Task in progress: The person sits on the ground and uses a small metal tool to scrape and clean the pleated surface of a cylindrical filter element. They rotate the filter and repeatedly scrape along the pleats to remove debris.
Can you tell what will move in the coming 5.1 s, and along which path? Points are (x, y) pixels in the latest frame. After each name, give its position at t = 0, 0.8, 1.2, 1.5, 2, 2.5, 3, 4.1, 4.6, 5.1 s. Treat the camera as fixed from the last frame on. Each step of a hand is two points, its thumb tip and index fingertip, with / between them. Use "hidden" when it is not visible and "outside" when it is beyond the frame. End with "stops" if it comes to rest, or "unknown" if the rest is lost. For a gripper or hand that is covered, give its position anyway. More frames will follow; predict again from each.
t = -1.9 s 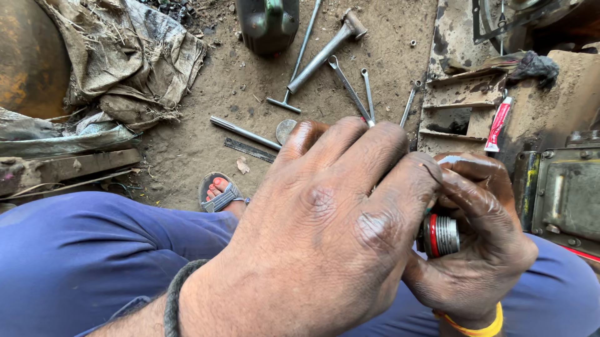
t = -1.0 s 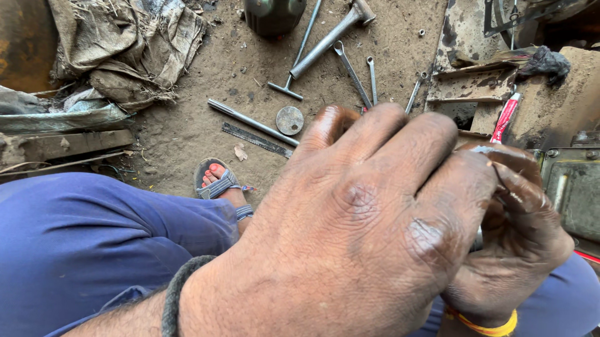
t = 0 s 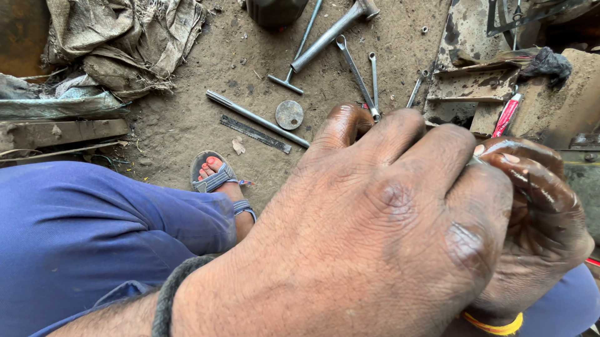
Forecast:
pleated cylindrical filter element: hidden (479, 163) (479, 162) (479, 165) (480, 170) (458, 191) (461, 191) (470, 185) (463, 178) (463, 176)
threaded metal cap with red ring: hidden hidden hidden (487, 232) (482, 233) (473, 230) (476, 232) (473, 232) (476, 234) (479, 234)
left hand: (471, 252)/(477, 185) (467, 265)/(475, 187) (461, 250)/(470, 187) (454, 259)/(458, 192) (448, 255)/(462, 186) (415, 241)/(429, 191) (437, 234)/(443, 177) (414, 260)/(444, 201) (431, 258)/(450, 198) (439, 258)/(459, 196)
right hand: (461, 196)/(508, 179) (456, 209)/(511, 188) (457, 200)/(515, 179) (429, 226)/(507, 188) (427, 227)/(506, 179) (417, 225)/(488, 175) (421, 205)/(487, 183) (413, 223)/(499, 179) (414, 223)/(497, 173) (416, 221)/(499, 177)

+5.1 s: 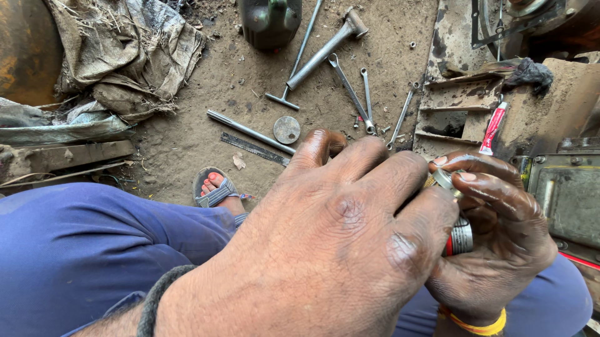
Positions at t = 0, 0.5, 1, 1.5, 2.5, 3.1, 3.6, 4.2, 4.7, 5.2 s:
pleated cylindrical filter element: (442, 183) (442, 174) hidden hidden hidden (455, 178) hidden hidden (418, 195) (444, 195)
threaded metal cap with red ring: (458, 237) (462, 240) (461, 241) (458, 239) (457, 240) (456, 242) (459, 244) (451, 237) (452, 231) (445, 234)
left hand: (414, 259)/(429, 202) (416, 253)/(438, 189) (419, 244)/(452, 184) (413, 247)/(439, 193) (427, 229)/(474, 182) (405, 238)/(442, 198) (412, 247)/(462, 193) (384, 232)/(411, 203) unknown
right hand: (401, 227)/(474, 183) (402, 235)/(478, 183) (402, 236)/(482, 187) (402, 240)/(477, 183) (408, 249)/(475, 184) (412, 260)/(476, 194) (414, 239)/(478, 180) (403, 243)/(468, 180) (393, 229)/(449, 165) (397, 228)/(451, 168)

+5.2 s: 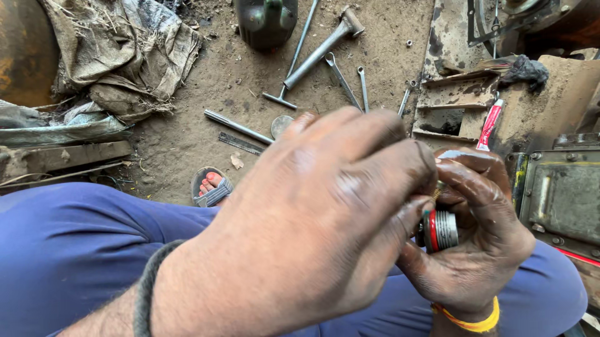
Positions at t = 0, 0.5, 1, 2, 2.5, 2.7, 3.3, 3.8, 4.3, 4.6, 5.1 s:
pleated cylindrical filter element: (437, 191) (429, 200) (429, 198) (428, 195) (414, 203) (409, 206) (393, 215) hidden hidden hidden hidden
threaded metal cap with red ring: (439, 230) (438, 230) (440, 231) (447, 228) (439, 230) (436, 231) (427, 233) (432, 234) (447, 241) stops
left hand: (393, 217)/(406, 178) (382, 225)/(404, 181) (384, 238)/(418, 192) (410, 211)/(419, 182) (395, 166)/(401, 138) (396, 145)/(400, 117) (376, 221)/(414, 186) (412, 247)/(450, 199) (426, 249)/(453, 209) (435, 248)/(453, 209) (441, 250)/(458, 209)

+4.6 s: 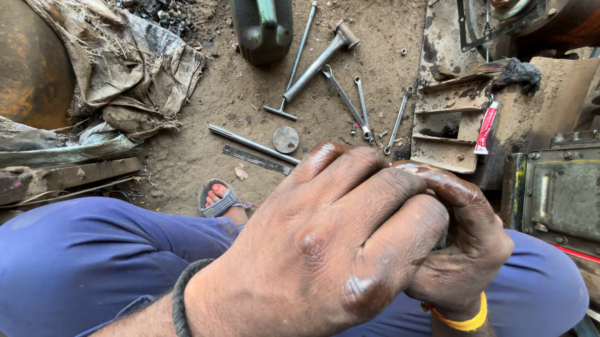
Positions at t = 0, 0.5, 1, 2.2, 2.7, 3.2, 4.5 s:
left hand: (413, 245)/(426, 209) (419, 247)/(431, 209) (408, 247)/(421, 206) (400, 240)/(419, 206) (393, 243)/(414, 210) (389, 243)/(407, 194) (389, 232)/(419, 183)
right hand: (382, 230)/(428, 176) (387, 225)/(432, 177) (384, 228)/(434, 177) (379, 224)/(429, 174) (377, 220)/(426, 179) (380, 217)/(424, 174) (382, 224)/(426, 178)

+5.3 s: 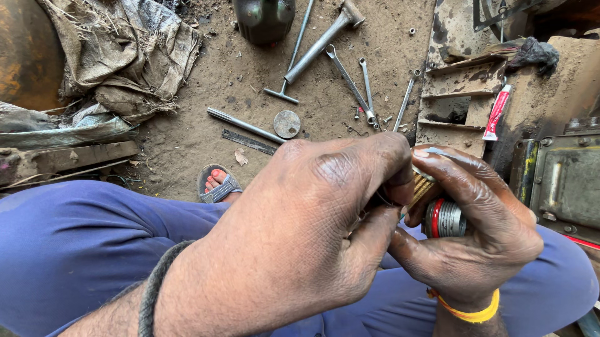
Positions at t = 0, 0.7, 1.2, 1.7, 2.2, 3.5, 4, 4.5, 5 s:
pleated cylindrical filter element: (419, 189) (411, 189) (412, 190) (413, 190) (423, 190) (397, 183) (411, 188) (425, 192) (424, 192)
threaded metal cap with red ring: (445, 219) (440, 219) (442, 220) (442, 220) (444, 219) (437, 214) (433, 223) (431, 227) (431, 228)
thin metal scraping tool: hidden hidden hidden hidden hidden hidden (386, 197) (372, 189) (370, 183)
left hand: (386, 214)/(390, 188) (379, 219)/(383, 197) (379, 219)/(382, 196) (371, 231)/(378, 210) (371, 219)/(411, 179) (383, 142)/(377, 120) (384, 224)/(393, 191) (392, 215)/(394, 176) (397, 207)/(392, 176)
right hand: (386, 205)/(428, 152) (382, 207)/(418, 154) (377, 204)/(418, 154) (379, 204)/(420, 157) (376, 212)/(430, 158) (370, 205)/(420, 142) (378, 206)/(424, 154) (386, 207)/(423, 161) (378, 219)/(427, 160)

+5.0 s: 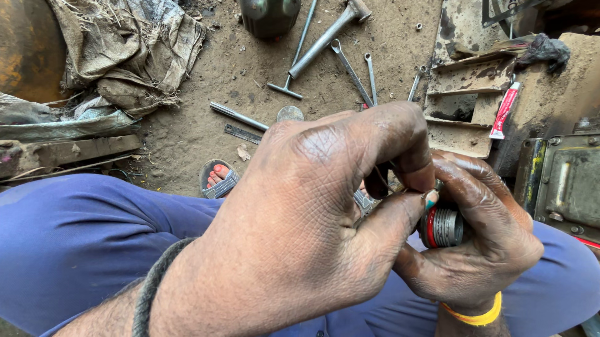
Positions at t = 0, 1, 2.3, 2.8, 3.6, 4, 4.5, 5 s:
pleated cylindrical filter element: (434, 190) (431, 189) (438, 191) (440, 192) (441, 193) (438, 193) (420, 190) (418, 218)
threaded metal cap with red ring: (442, 227) (445, 222) (454, 221) (455, 220) (453, 220) (451, 222) (448, 223) (458, 231)
thin metal scraping tool: (383, 181) (378, 183) (391, 195) (391, 195) hidden hidden hidden (375, 191)
left hand: (411, 206)/(407, 174) (408, 203)/(406, 178) (411, 208)/(417, 179) (410, 215)/(430, 174) (404, 218)/(423, 179) (394, 219)/(426, 176) (403, 225)/(402, 199) (436, 217)/(449, 183)
right hand: (386, 218)/(439, 158) (388, 204)/(427, 161) (400, 202)/(440, 164) (400, 203)/(442, 166) (400, 202)/(445, 168) (402, 205)/(445, 167) (378, 213)/(428, 157) (387, 225)/(447, 159)

